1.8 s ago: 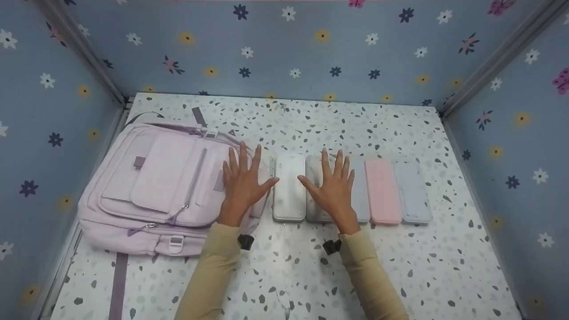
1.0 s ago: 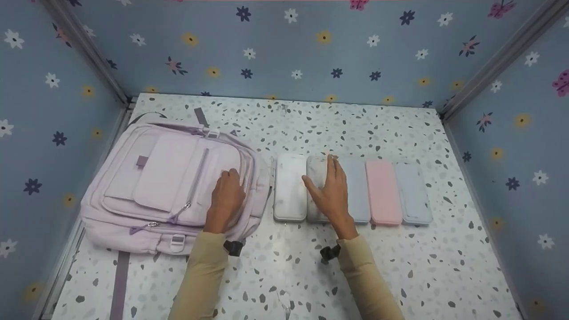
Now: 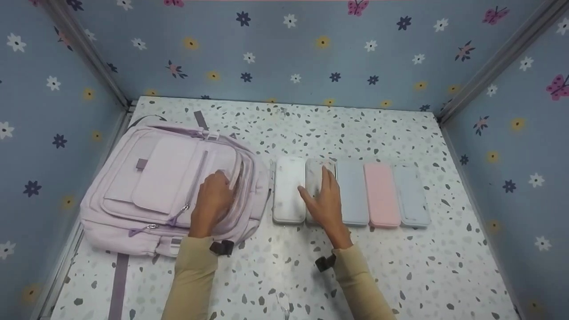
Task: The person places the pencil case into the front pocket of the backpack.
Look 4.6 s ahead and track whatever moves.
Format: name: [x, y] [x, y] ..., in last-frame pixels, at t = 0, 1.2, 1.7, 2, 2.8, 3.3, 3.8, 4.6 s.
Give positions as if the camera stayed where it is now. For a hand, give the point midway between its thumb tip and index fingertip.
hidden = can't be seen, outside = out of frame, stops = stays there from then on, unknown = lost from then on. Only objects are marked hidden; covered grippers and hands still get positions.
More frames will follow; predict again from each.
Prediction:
left hand: [221, 184] [186, 162] [172, 158] [171, 158] [166, 157] stops
right hand: [306, 172] [290, 187] [286, 190] [284, 192] [278, 197] [271, 201] [271, 200] [278, 192]

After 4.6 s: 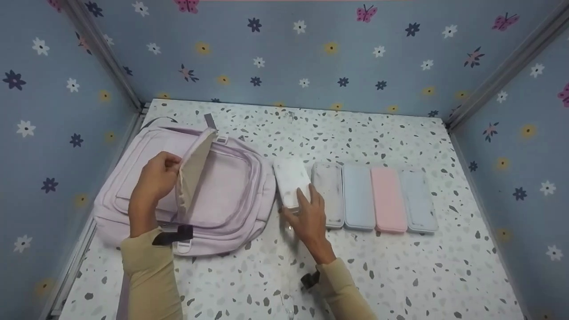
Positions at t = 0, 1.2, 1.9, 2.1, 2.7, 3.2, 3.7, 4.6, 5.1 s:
white pencil case: [293, 183] [256, 179] [240, 183] [234, 180] [223, 174] [216, 173] [217, 171] [211, 170] [210, 169]
left hand: [173, 159] [150, 161] [150, 161] [150, 162] [151, 163] stops
right hand: [285, 194] [261, 190] [251, 195] [248, 194] [232, 185] [223, 182] [225, 173] [216, 170] [213, 171]

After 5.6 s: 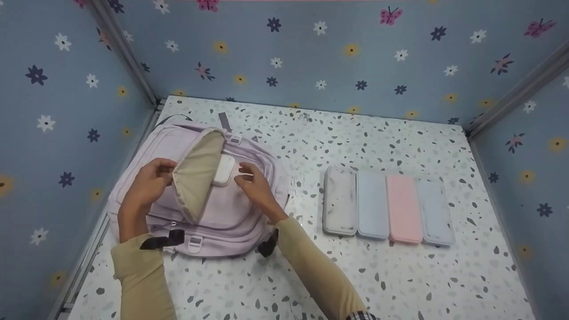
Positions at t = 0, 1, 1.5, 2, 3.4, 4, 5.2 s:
stained gray pencil case: [340, 200] [340, 200] [340, 200] [340, 200] [338, 200] [337, 200] [335, 189]
right hand: [231, 166] [263, 170] [285, 174] [313, 180] [332, 198] [323, 210] [330, 202]

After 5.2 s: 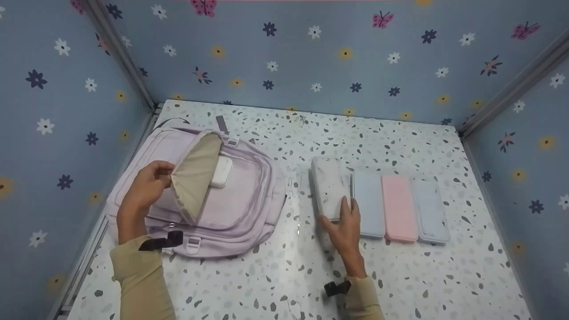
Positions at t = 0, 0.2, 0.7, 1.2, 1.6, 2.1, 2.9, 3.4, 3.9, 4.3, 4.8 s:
stained gray pencil case: [332, 188] [330, 185] [323, 180] [308, 179] [289, 183] [267, 191] [240, 215] [234, 211] [231, 210] [221, 207] [216, 205]
right hand: [326, 201] [326, 199] [320, 195] [310, 193] [295, 197] [277, 205] [254, 225] [251, 218] [250, 214] [233, 210] [220, 205]

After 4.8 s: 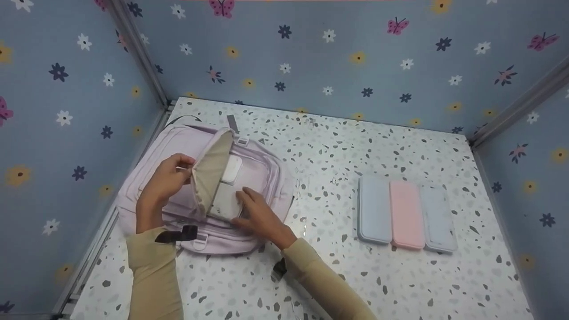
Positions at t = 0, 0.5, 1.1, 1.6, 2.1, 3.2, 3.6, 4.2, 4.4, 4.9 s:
right hand: [228, 203] [226, 201] [228, 194] [229, 191] [252, 186] [325, 184] [352, 191] [370, 209] [371, 210] [364, 218]

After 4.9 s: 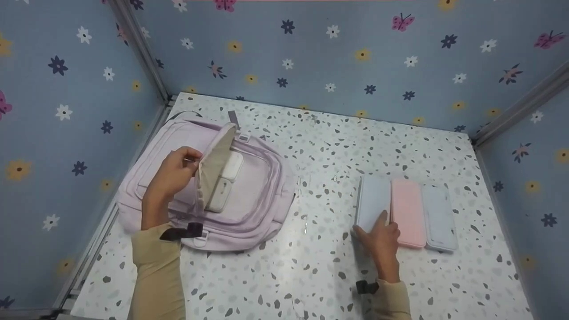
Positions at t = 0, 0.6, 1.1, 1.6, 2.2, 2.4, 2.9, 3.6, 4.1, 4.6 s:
light blue pencil case: [373, 205] [373, 206] [373, 204] [369, 193] [343, 183] [331, 181] [298, 176] [262, 178] [253, 176] [244, 172]
right hand: [365, 216] [363, 220] [368, 217] [366, 208] [345, 197] [336, 194] [306, 190] [274, 188] [270, 182] [259, 176]

